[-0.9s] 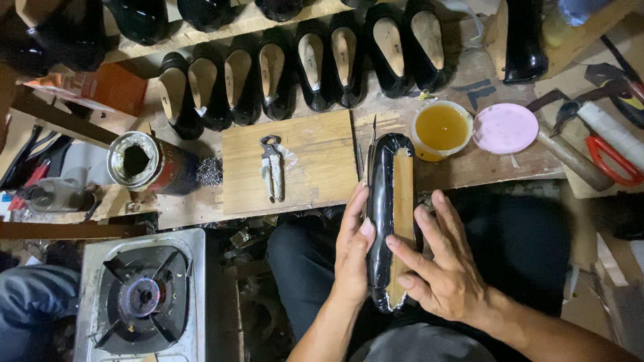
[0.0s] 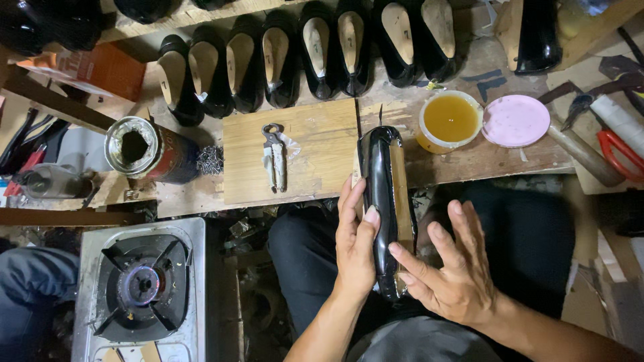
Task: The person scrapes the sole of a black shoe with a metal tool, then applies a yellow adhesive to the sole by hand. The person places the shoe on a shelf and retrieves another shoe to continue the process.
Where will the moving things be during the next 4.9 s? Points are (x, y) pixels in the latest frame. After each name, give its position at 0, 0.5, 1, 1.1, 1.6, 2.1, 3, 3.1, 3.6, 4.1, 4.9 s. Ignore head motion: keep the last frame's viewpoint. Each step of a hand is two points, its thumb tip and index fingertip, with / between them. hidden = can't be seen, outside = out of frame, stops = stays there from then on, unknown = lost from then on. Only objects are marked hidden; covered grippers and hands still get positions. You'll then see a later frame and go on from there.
black shoe with tan sole: (387, 211) (389, 216) (395, 231) (396, 235) (400, 245) (393, 253) (376, 249) (378, 249) (380, 253) stops
right hand: (404, 278)/(392, 251) (405, 285)/(391, 263) (413, 270)/(397, 250) (415, 267)/(399, 248) (418, 257)/(405, 238) (425, 227)/(414, 209) (445, 178)/(440, 176) (431, 206)/(421, 188) (411, 217)/(400, 196) (417, 210)/(411, 188) (423, 207)/(417, 186)

